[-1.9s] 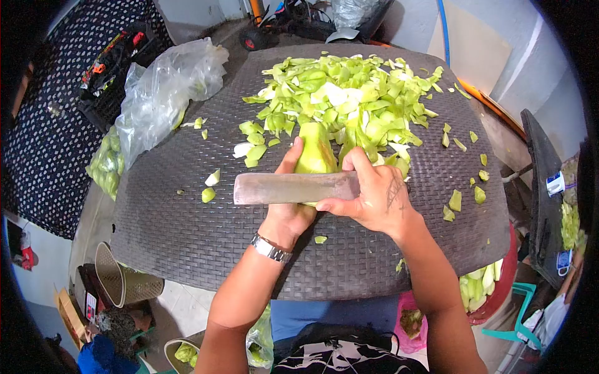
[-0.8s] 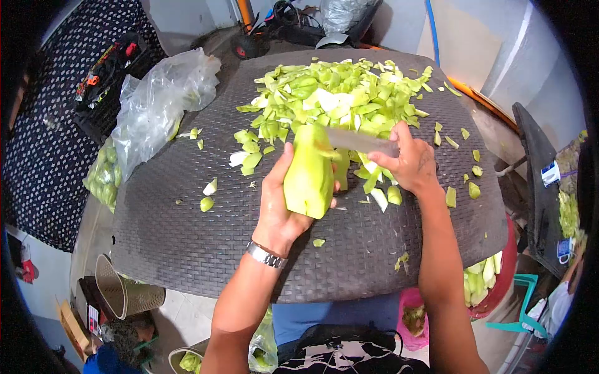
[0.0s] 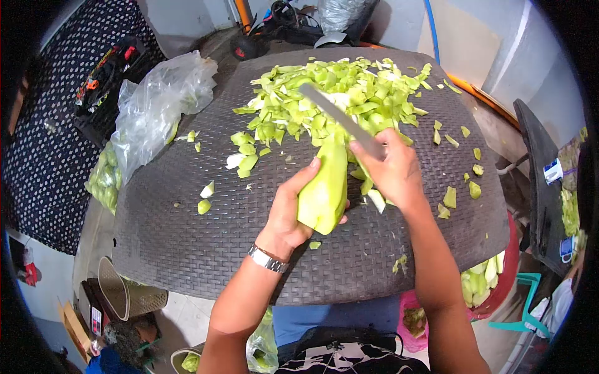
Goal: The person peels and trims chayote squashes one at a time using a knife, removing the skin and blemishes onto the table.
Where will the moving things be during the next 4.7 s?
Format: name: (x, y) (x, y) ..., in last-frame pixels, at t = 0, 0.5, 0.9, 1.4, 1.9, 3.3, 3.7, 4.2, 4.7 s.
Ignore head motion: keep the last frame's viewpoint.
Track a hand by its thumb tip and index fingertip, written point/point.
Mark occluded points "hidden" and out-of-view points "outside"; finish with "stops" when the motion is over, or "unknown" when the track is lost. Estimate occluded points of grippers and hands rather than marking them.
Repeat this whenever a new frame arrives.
pale green chayote squash: (325, 189) (307, 184) (293, 176) (293, 172) (301, 173) (309, 187) (322, 194) (293, 177) (290, 177)
broad knife with black handle: (354, 129) (325, 155) (294, 206) (306, 199) (313, 192) (326, 176) (359, 133) (328, 152) (293, 210)
left hand: (310, 158)/(338, 167) (288, 152)/(309, 150) (269, 154)/(297, 155) (274, 150)/(298, 149) (276, 151)/(308, 151) (272, 157)/(309, 152) (299, 158)/(340, 162) (273, 154)/(295, 152) (269, 156)/(297, 157)
right hand: (352, 151)/(377, 144) (324, 179)/(356, 171) (297, 229)/(335, 195) (311, 216)/(349, 183) (319, 212)/(353, 185) (329, 195)/(362, 169) (361, 147)/(389, 158) (336, 168)/(362, 172) (297, 230)/(322, 186)

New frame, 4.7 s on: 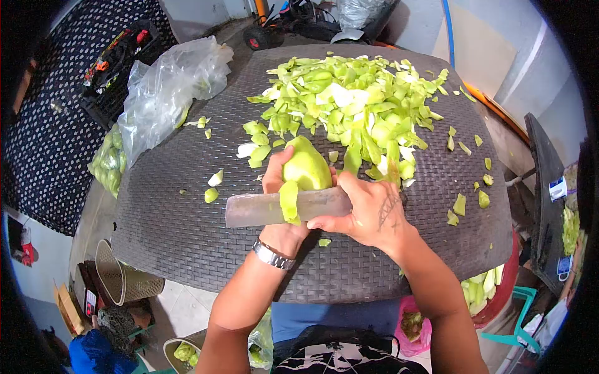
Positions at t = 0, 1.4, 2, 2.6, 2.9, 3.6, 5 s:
pale green chayote squash: (306, 171) (330, 184) (322, 172) (335, 163) (337, 180) (336, 186) (311, 168)
broad knife with black handle: (307, 206) (369, 128) (361, 134) (338, 178) (368, 151) (376, 150) (306, 213)
left hand: (286, 147)/(315, 151) (308, 154)/(350, 154) (312, 150)/(331, 146) (341, 191)/(327, 142) (351, 195)/(350, 152) (348, 200)/(353, 155) (289, 142)/(318, 145)
right hand: (310, 227)/(338, 183) (374, 149)/(401, 158) (372, 150)/(393, 172) (344, 195)/(375, 176) (368, 168)/(400, 157) (381, 164)/(403, 157) (311, 237)/(343, 191)

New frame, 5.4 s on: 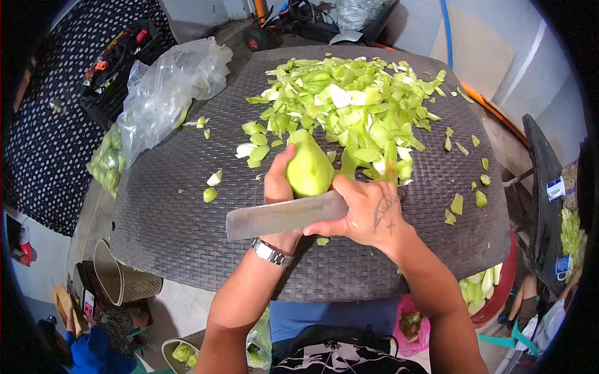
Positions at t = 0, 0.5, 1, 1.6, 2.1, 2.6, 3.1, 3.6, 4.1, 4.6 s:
pale green chayote squash: (309, 167) (317, 166) (313, 163) (320, 180) (314, 164) (312, 163) (317, 165) (315, 168) (315, 169) (322, 179)
broad knife with black handle: (303, 212) (318, 198) (341, 170) (346, 159) (381, 130) (308, 205) (323, 184) (336, 170) (350, 168) (361, 158)
left hand: (291, 144)/(317, 146) (299, 147)/(321, 144) (282, 143)/(314, 138) (294, 149)/(329, 150) (291, 140)/(316, 138) (292, 144)/(322, 144) (297, 145)/(321, 145) (297, 145)/(323, 142) (297, 147)/(316, 141) (302, 151)/(333, 148)
right hand: (307, 234)/(339, 190) (322, 213)/(361, 185) (344, 190)/(376, 173) (352, 174)/(383, 167) (385, 146)/(416, 158) (312, 225)/(348, 193) (327, 204)/(364, 181) (343, 191)/(376, 175) (351, 189)/(385, 170) (365, 172)/(395, 164)

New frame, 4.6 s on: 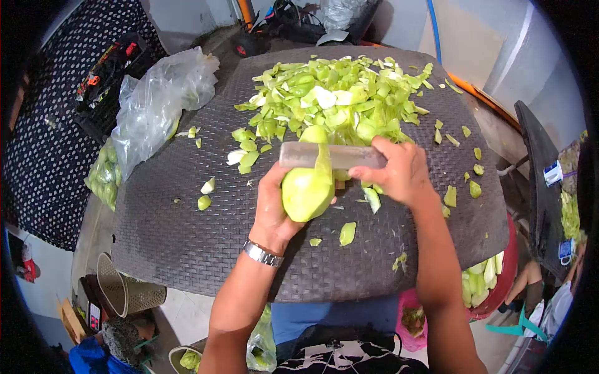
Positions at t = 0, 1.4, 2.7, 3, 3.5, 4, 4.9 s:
pale green chayote squash: (308, 180) (301, 168) (321, 186) (321, 175) (325, 176) (294, 166) (334, 217)
broad knife with black handle: (346, 157) (322, 189) (377, 131) (357, 140) (379, 127) (369, 131) (382, 204)
left hand: (287, 154)/(318, 149) (272, 151)/(312, 141) (304, 166)/(342, 164) (333, 182)/(329, 154) (334, 183)/(332, 153) (271, 145)/(299, 137) (346, 229)/(352, 178)
right hand: (350, 170)/(382, 160) (326, 209)/(360, 179) (378, 144)/(402, 155) (362, 155)/(390, 165) (382, 139)/(406, 157) (388, 131)/(409, 156) (392, 214)/(409, 188)

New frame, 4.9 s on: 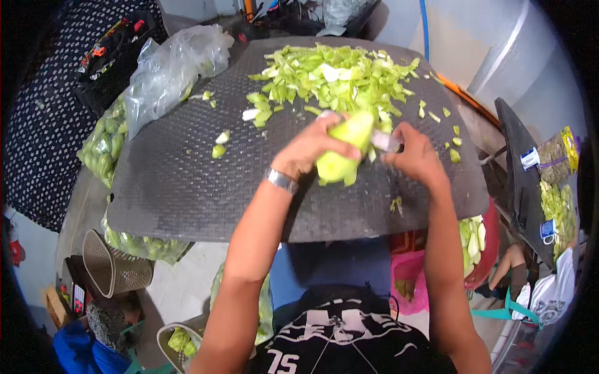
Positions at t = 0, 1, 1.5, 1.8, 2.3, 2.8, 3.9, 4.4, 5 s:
pale green chayote squash: (344, 151) (263, 106) (271, 105) (274, 103) (279, 104) (289, 114) (332, 148) (336, 176) (339, 196)
broad knife with black handle: (382, 141) (378, 172) (378, 172) (378, 172) (378, 172) (379, 169) (347, 175) (349, 197) (348, 210)
left hand: (356, 156)/(357, 125) (236, 96)/(262, 84) (246, 94)/(273, 84) (252, 94)/(275, 85) (256, 89)/(283, 86) (273, 91)/(294, 92) (303, 115)/(341, 126) (309, 138)/(332, 146) (317, 156)/(316, 150)
right hand: (387, 160)/(400, 140) (484, 328)/(503, 305) (476, 317)/(491, 290) (477, 314)/(491, 288) (477, 304)/(491, 275) (397, 183)/(404, 161) (366, 207)/(361, 186) (363, 224)/(360, 193) (360, 236)/(354, 207)

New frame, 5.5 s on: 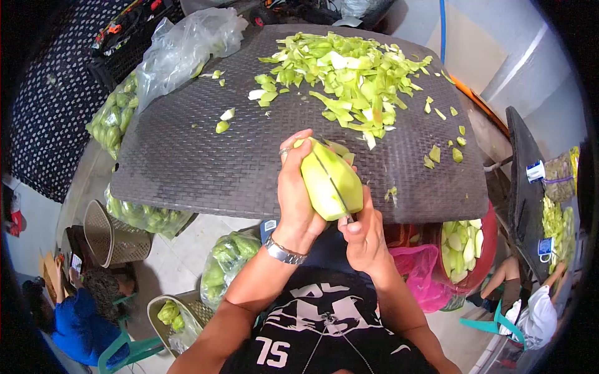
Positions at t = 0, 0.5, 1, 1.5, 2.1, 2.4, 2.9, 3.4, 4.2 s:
pale green chayote squash: (329, 180) (329, 180) (335, 170) (343, 176) (348, 174) (350, 173) (352, 167) stops
broad knife with black handle: (339, 196) (340, 206) (345, 188) (350, 189) (357, 185) (360, 182) (365, 166) (364, 164) (369, 163)
left hand: (306, 141)/(313, 132) (296, 128)/(321, 141) (277, 117)/(296, 114) (372, 167)/(360, 148) (373, 170)/(365, 153) (368, 161)/(351, 152) (357, 152)/(343, 150) (352, 154)/(341, 149) (361, 159)/(338, 154)
right hand: (346, 222)/(346, 196) (346, 223)/(346, 202) (355, 205)/(354, 207) (349, 210)/(361, 204) (354, 217)/(362, 209) (367, 210)/(371, 202) (389, 187)/(385, 170) (381, 178)/(386, 169) (377, 178)/(388, 170)

